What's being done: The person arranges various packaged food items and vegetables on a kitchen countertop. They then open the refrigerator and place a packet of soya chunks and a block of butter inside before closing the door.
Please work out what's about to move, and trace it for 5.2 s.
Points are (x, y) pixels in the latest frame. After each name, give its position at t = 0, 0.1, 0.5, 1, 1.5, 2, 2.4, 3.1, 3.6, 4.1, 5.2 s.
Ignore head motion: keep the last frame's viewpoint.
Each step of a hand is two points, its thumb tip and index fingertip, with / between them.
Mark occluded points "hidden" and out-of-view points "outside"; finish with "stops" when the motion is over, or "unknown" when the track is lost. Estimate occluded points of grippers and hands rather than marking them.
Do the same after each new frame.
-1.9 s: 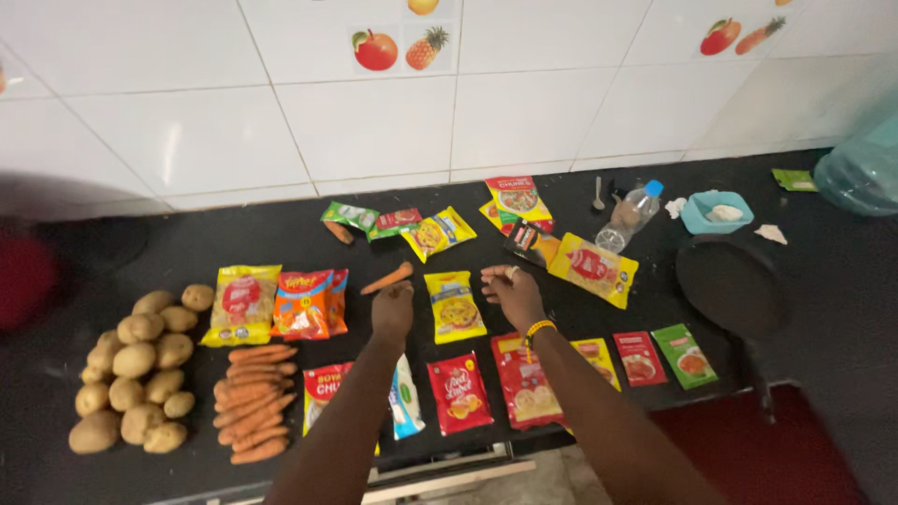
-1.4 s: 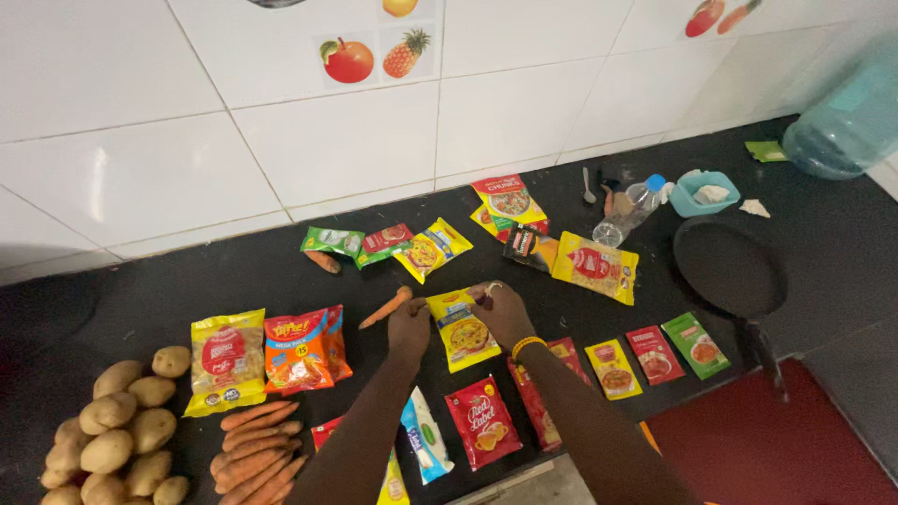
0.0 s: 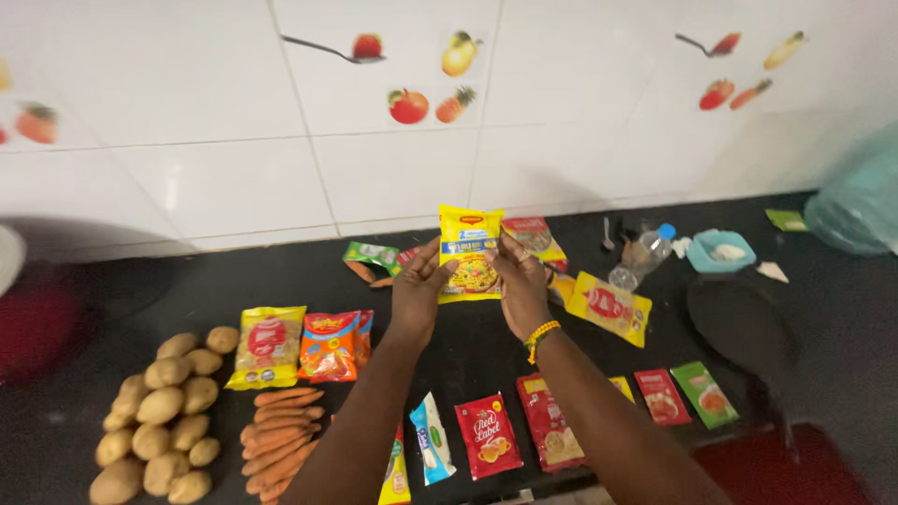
yellow Maggi noodle packet: (470, 254) (464, 254) (465, 277) (435, 307) (413, 349) (418, 340) (412, 356) stops
yellow Maggi noodle packet: (458, 271) (458, 271) (458, 271) (458, 271) (458, 271) (458, 271) (458, 271) (459, 268) (459, 239) (447, 234) (406, 333)
left hand: (453, 265)/(448, 240) (448, 264)/(442, 236) (442, 286)/(426, 254) (412, 312)/(407, 301) (394, 351)/(403, 345) (412, 348)/(416, 347) (439, 306)/(423, 293) (452, 292)/(455, 298) (442, 263)/(440, 255) (425, 266)/(424, 246) (389, 360)/(380, 337)
right hand: (491, 256)/(489, 235) (487, 255)/(488, 230) (487, 269)/(487, 239) (459, 300)/(456, 283) (434, 349)/(427, 339) (438, 342)/(440, 330) (453, 315)/(452, 319) (460, 286)/(458, 289) (475, 263)/(470, 257) (472, 270)/(467, 252) (426, 341)/(425, 334)

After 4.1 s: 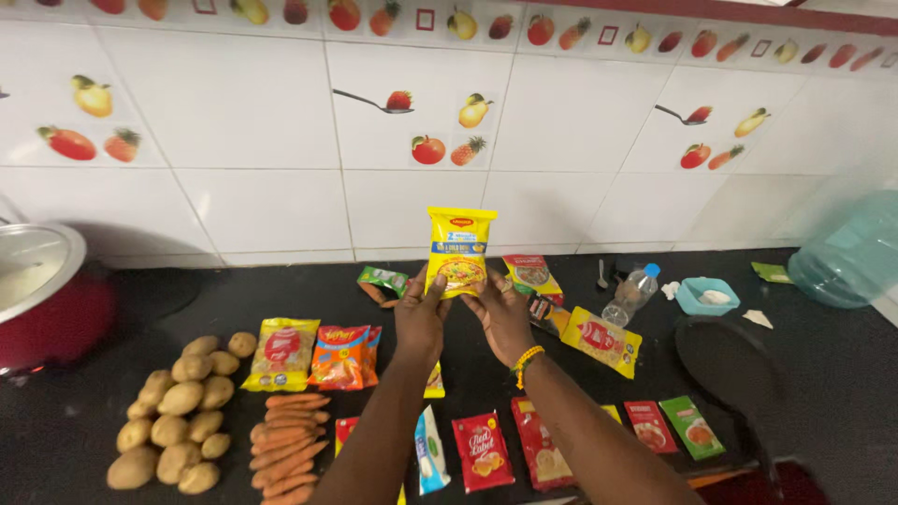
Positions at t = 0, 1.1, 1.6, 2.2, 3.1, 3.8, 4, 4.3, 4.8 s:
yellow Maggi noodle packet: (459, 251) (414, 347) (414, 357) stops
green Amulya sachet: (412, 290) (412, 290) (412, 290) (412, 290) (412, 290) (435, 267) (443, 248) (463, 212) (453, 226)
left hand: (439, 278)/(438, 262) (397, 371)/(389, 350) (405, 377)/(391, 355) (408, 373)/(384, 351) (404, 297)/(407, 301) (432, 267)/(434, 279) (440, 257)/(443, 258) (458, 223)/(457, 217) (446, 242)/(443, 231)
right hand: (480, 284)/(475, 269) (432, 356)/(431, 351) (430, 373)/(433, 366) (433, 374)/(434, 366) (436, 298)/(433, 292) (455, 274)/(453, 275) (460, 273)/(454, 266) (485, 228)/(481, 220) (478, 242)/(473, 225)

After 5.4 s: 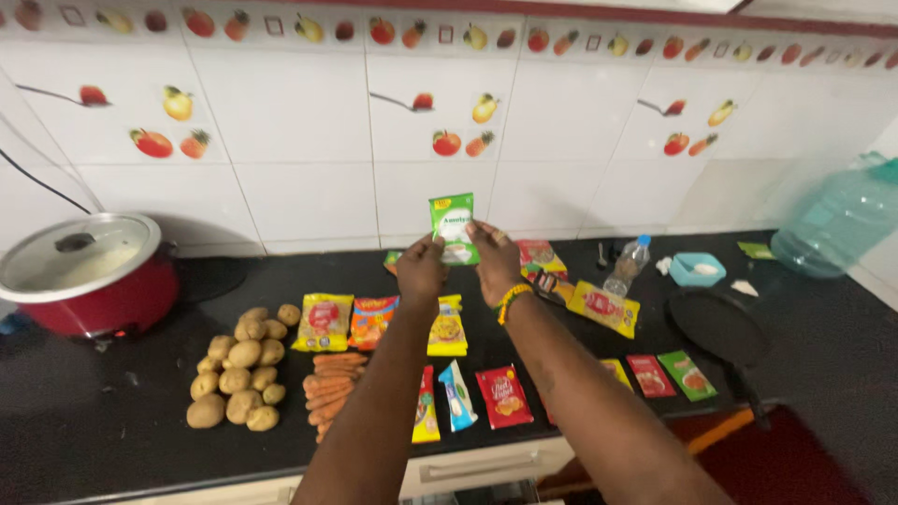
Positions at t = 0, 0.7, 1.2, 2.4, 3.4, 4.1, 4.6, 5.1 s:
green Amulya sachet: (453, 229) (494, 310) (488, 321) (487, 330) stops
green Amulya sachet: (393, 260) (393, 260) (393, 260) (398, 254) (456, 237) (543, 213) (530, 232) (515, 302)
left hand: (441, 242)/(446, 237) (492, 315)/(487, 320) (500, 335)/(479, 346) (399, 262)/(404, 264) (452, 239)/(458, 238) (538, 224)/(541, 221) (517, 244)/(520, 239) (499, 315)/(497, 310)
right hand: (471, 227)/(470, 224) (502, 315)/(505, 310) (499, 332)/(499, 328) (410, 262)/(410, 255) (471, 231)/(467, 227) (571, 218)/(566, 211) (558, 233)/(558, 230) (532, 310)/(528, 300)

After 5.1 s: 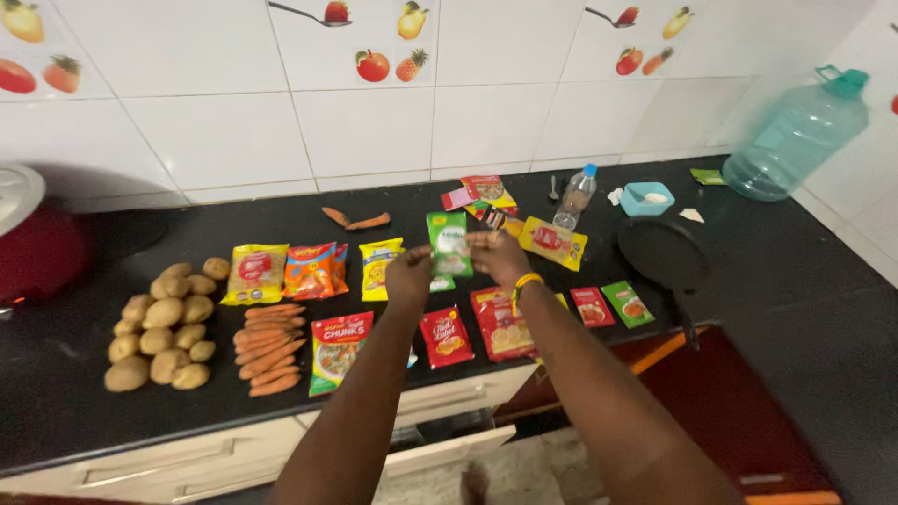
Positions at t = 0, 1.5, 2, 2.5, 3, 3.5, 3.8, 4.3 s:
green Amulya sachet: (449, 244) (429, 261) stops
long carrot: (369, 222) (369, 222) (369, 222) (363, 223) (369, 196) (400, 138) (426, 133) (353, 150)
left hand: (431, 258)/(431, 253) (443, 269)/(409, 274) (418, 204)/(408, 198) (357, 228)/(351, 224) (355, 203)/(350, 189) (387, 143)/(388, 139) (404, 139)/(409, 136) (321, 155)/(326, 153)
right hand: (465, 252)/(463, 241) (441, 270)/(441, 264) (414, 223)/(414, 224) (377, 220)/(370, 207) (382, 195)/(379, 191) (417, 121)/(412, 122) (451, 116)/(442, 113) (384, 138)/(378, 131)

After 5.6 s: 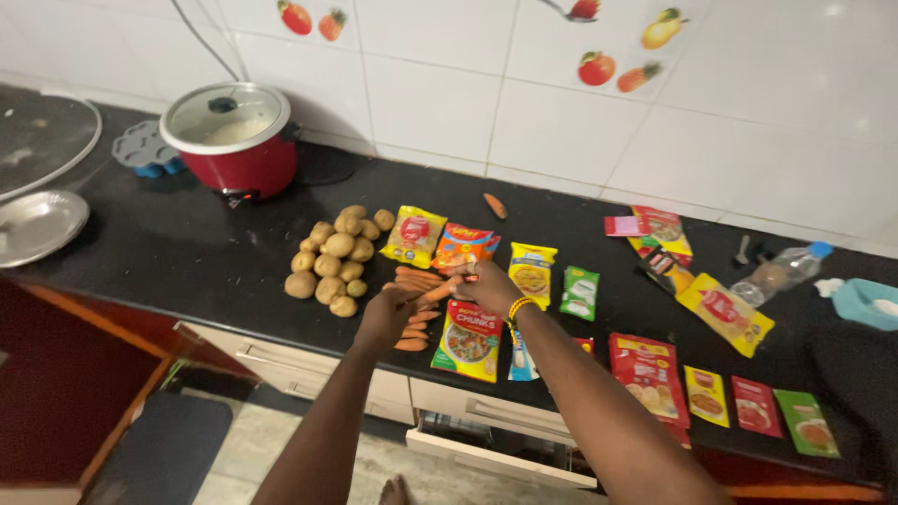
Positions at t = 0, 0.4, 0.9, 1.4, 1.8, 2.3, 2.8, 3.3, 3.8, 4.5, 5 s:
long carrot: (438, 292) (399, 297) (401, 283) (409, 279) (412, 281) hidden hidden hidden hidden hidden hidden
short carrot: (495, 206) (495, 206) (495, 206) (495, 206) (495, 206) (495, 206) (495, 206) (501, 204) (507, 201) (529, 183) (420, 280)
left hand: (419, 306)/(420, 292) (382, 312)/(382, 301) (385, 293)/(388, 283) (398, 289)/(397, 276) (403, 279)/(403, 275) (456, 213)/(453, 211) (512, 206)/(505, 206) (508, 204)/(495, 211) (497, 193)/(505, 204) (517, 178)/(510, 170) (407, 275)/(405, 270)
right hand: (451, 284)/(446, 275) (415, 294)/(416, 290) (420, 290)/(422, 290) (428, 287)/(434, 286) (424, 286)/(431, 275) (477, 212)/(473, 206) (529, 218)/(526, 212) (517, 217)/(510, 207) (524, 202)/(526, 193) (552, 188)/(557, 179) (442, 283)/(440, 277)

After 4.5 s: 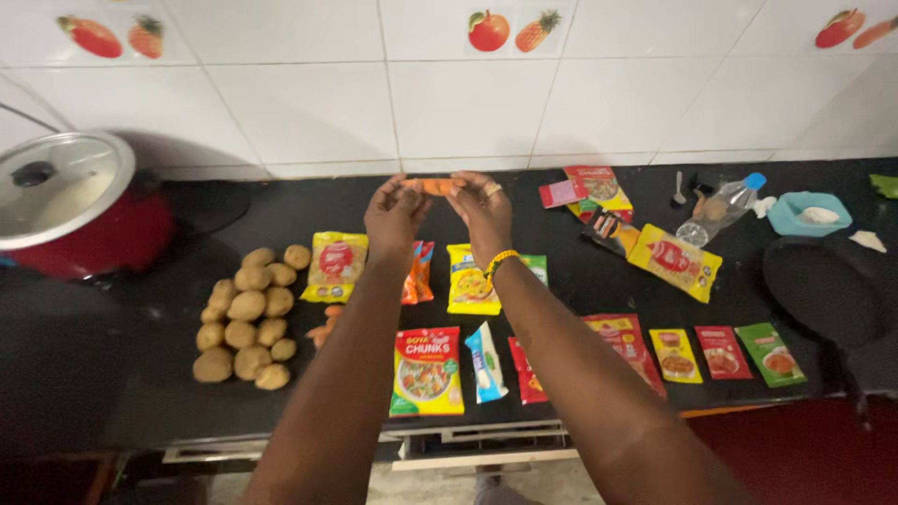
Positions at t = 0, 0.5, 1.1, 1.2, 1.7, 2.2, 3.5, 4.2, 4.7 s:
short carrot: (432, 185) (339, 320) (334, 358) (337, 359) hidden hidden hidden hidden hidden
yellow pasta packet with red label: (675, 262) (675, 262) (675, 262) (675, 262) (675, 262) (675, 262) (664, 263) (677, 252) (615, 243)
left hand: (414, 186)/(405, 176) (317, 324)/(315, 316) (305, 372)/(303, 359) (302, 373)/(302, 360) (341, 318)/(342, 328) (504, 265)/(498, 276) (659, 275)/(651, 279) (657, 258)/(655, 259) (598, 251)/(595, 251)
right hand: (457, 190)/(460, 177) (360, 324)/(357, 315) (351, 358)/(348, 347) (352, 360)/(347, 347) (389, 338)/(387, 333) (565, 294)/(563, 288) (692, 273)/(706, 273) (704, 288)/(697, 277) (645, 252)/(631, 241)

